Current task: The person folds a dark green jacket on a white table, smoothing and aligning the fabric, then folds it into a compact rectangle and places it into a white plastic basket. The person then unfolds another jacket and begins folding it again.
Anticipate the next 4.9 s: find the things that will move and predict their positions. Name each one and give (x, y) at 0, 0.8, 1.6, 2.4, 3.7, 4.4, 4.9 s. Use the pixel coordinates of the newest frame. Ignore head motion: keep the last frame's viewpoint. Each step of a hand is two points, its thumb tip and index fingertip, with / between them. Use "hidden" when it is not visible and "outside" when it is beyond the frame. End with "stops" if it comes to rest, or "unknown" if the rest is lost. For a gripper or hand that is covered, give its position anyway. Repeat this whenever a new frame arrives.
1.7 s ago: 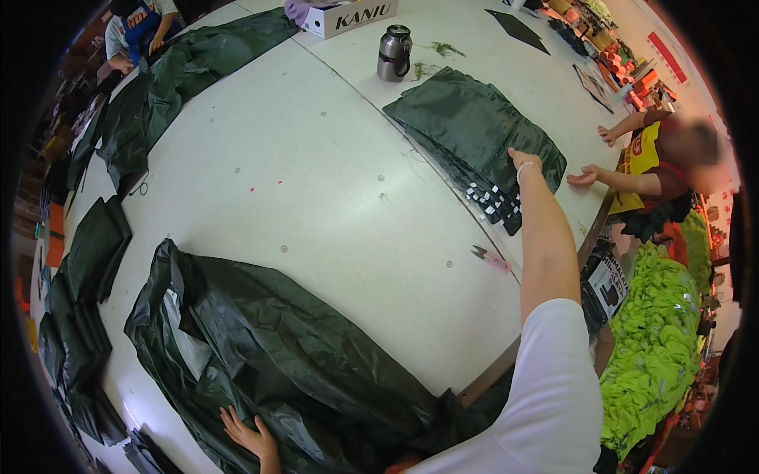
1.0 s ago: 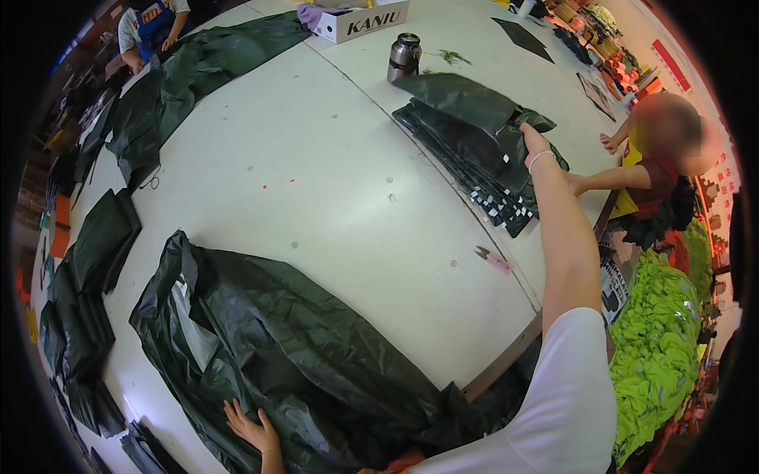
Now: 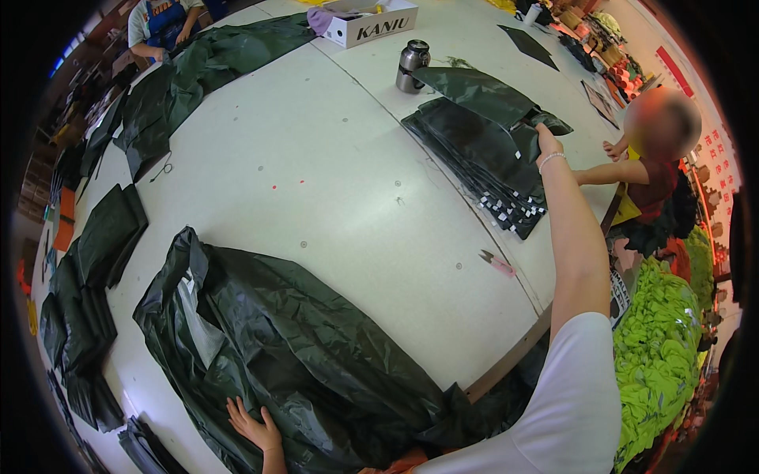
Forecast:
dark green jacket: (293, 353) (293, 353) (293, 353) (293, 353) (272, 355) (261, 329) (270, 410)
small dark green fabric pouch: (489, 97) (484, 100) (466, 130) stops
right hand: (534, 123)/(535, 135) (528, 126)/(531, 134) (500, 152)/(500, 159) (431, 378)/(421, 363) (345, 404)/(331, 382) outside/(352, 456) (448, 461)/(437, 458)

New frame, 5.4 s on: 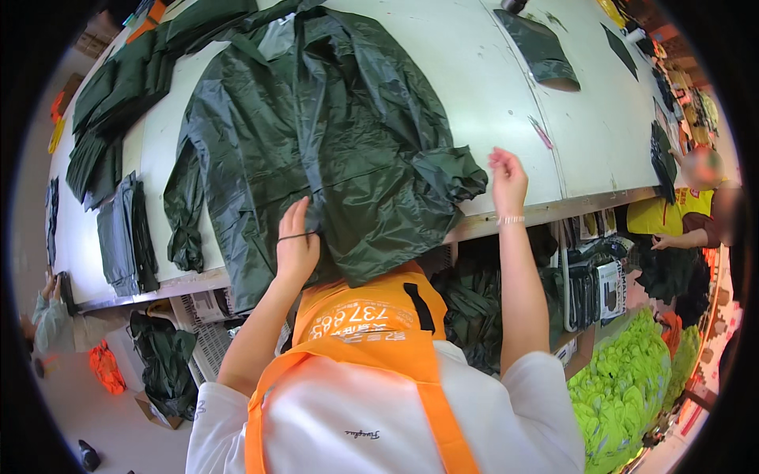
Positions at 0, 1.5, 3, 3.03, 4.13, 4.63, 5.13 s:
dark green jacket: (320, 148) (309, 142) (322, 140) (321, 141) (322, 137) (303, 147) (322, 156)
pink thread snips: (541, 133) (541, 133) (541, 133) (541, 133) (502, 162) (498, 173) (586, 177)
left hand: (308, 233)/(304, 200) (465, 198)/(439, 157) (451, 148)/(448, 132) (447, 151)/(449, 137) (455, 166)/(458, 158) (454, 174)/(455, 166) (196, 258)/(176, 258)
right hand: (497, 160)/(493, 149) (458, 123)/(462, 130) (494, 180)/(495, 158) (491, 186)/(488, 165) (486, 173)/(487, 164) (479, 178)/(483, 166) (570, 160)/(563, 157)

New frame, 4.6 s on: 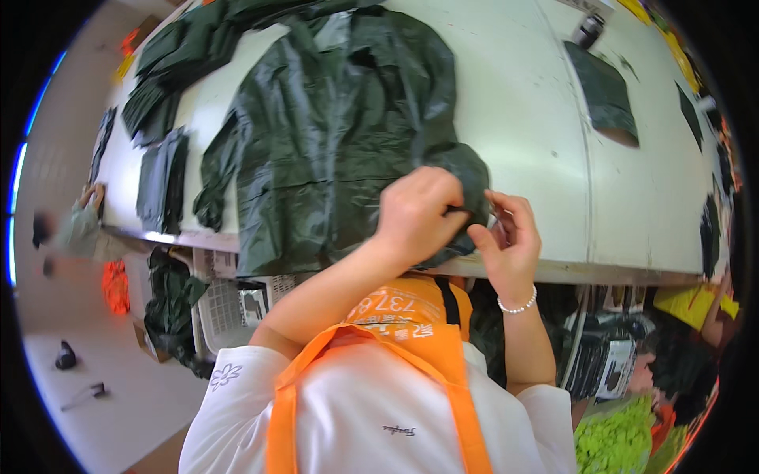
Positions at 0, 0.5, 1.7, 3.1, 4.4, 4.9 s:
dark green jacket: (338, 142) (334, 157) (233, 160) (224, 157) (219, 160) (212, 164)
pink thread snips: (498, 219) (603, 252) (188, 219) (162, 220) hidden (150, 221)
left hand: (456, 208)/(454, 200) (218, 216)/(200, 210) (210, 210)/(213, 200) (215, 219)/(208, 209) (211, 213)/(200, 203) (212, 217)/(195, 201)
right hand: (483, 219)/(491, 208) (600, 226)/(594, 221) (241, 221)/(240, 202) (218, 209)/(217, 207) (220, 208)/(228, 206) (204, 216)/(211, 210)

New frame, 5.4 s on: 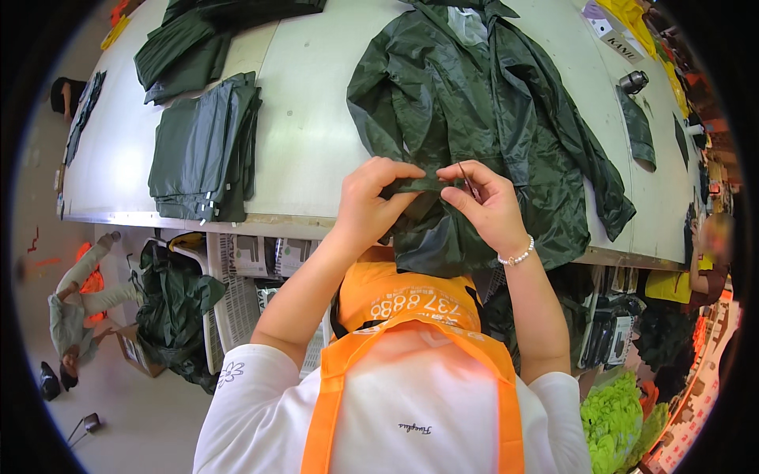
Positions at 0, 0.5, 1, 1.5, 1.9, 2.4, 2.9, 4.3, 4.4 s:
pink thread snips: (468, 184) (500, 168) (459, 193) (474, 169) (462, 186) (462, 162) (454, 185) (421, 167) (421, 166)
left hand: (414, 188)/(414, 170) (407, 195)/(414, 182) (409, 191)/(415, 178) (402, 178)/(405, 183) (375, 153)/(390, 158) (391, 163)/(389, 153) (400, 176)/(411, 142) (393, 152)/(398, 152) (393, 153)/(397, 153)
right hand: (442, 194)/(442, 178) (476, 165)/(477, 166) (449, 200)/(458, 190) (448, 169)/(446, 171) (437, 207)/(434, 175) (432, 175)/(435, 163) (430, 185)/(433, 175) (416, 174)/(423, 164) (416, 174)/(423, 164)

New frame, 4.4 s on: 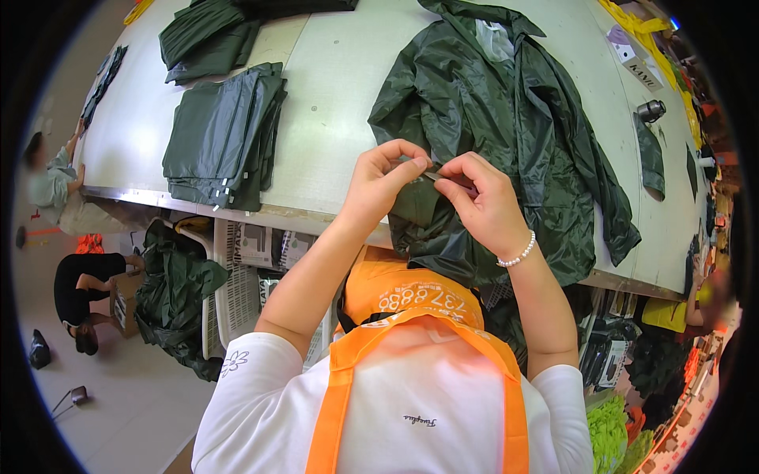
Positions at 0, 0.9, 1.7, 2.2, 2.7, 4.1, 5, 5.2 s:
dark green jacket: (496, 142) (488, 146) (492, 156) (489, 162) (507, 180) (517, 183) (533, 191) (505, 186)
pink thread snips: (446, 179) hidden hidden hidden (641, 245) stops
left hand: (420, 162)/(424, 163) (399, 225)/(390, 168) (353, 188)/(348, 184) (361, 247)/(378, 197) (460, 229)/(449, 195) (457, 240)/(442, 240) (474, 255)/(466, 237) (487, 270)/(488, 271)
right hand: (440, 186)/(448, 177) (435, 159)/(449, 164) (431, 207)/(436, 193) (548, 223)/(550, 210) (638, 248)/(641, 245) (631, 255)/(637, 242) (660, 232)/(654, 233) (545, 266)/(546, 281)

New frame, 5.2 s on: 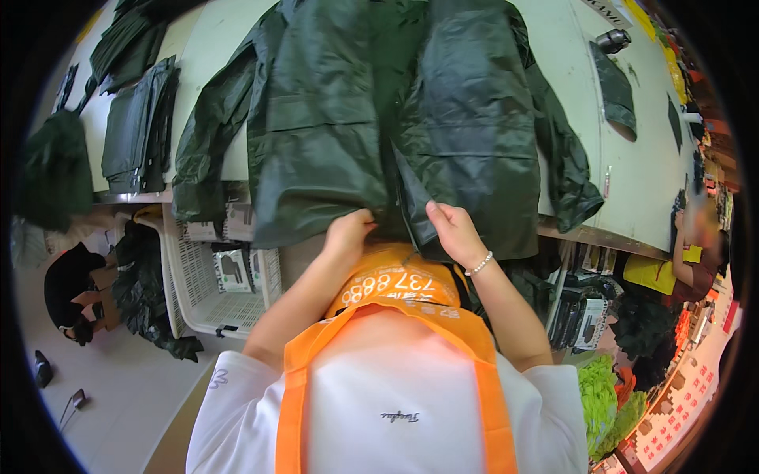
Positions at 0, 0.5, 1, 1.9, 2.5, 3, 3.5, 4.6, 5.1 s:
dark green jacket: (391, 118) (383, 124) (385, 122) (388, 120) (384, 124) (386, 126) (385, 132) (373, 126) (374, 130)
left hand: (369, 214)/(369, 215) (399, 191)/(397, 209) (379, 181)/(403, 202) (411, 190)/(406, 191) (397, 201)/(394, 212) (385, 198)/(389, 208) (392, 208)/(389, 216) (370, 259)/(365, 258) (392, 267)/(372, 282)
right hand: (430, 204)/(438, 224) (445, 219)/(439, 235) (403, 196)/(404, 188) (407, 219)/(405, 226) (410, 223)/(410, 227) (411, 221)/(412, 225) (398, 210)/(400, 214) (401, 69)/(394, 64) (384, 88)/(386, 86)

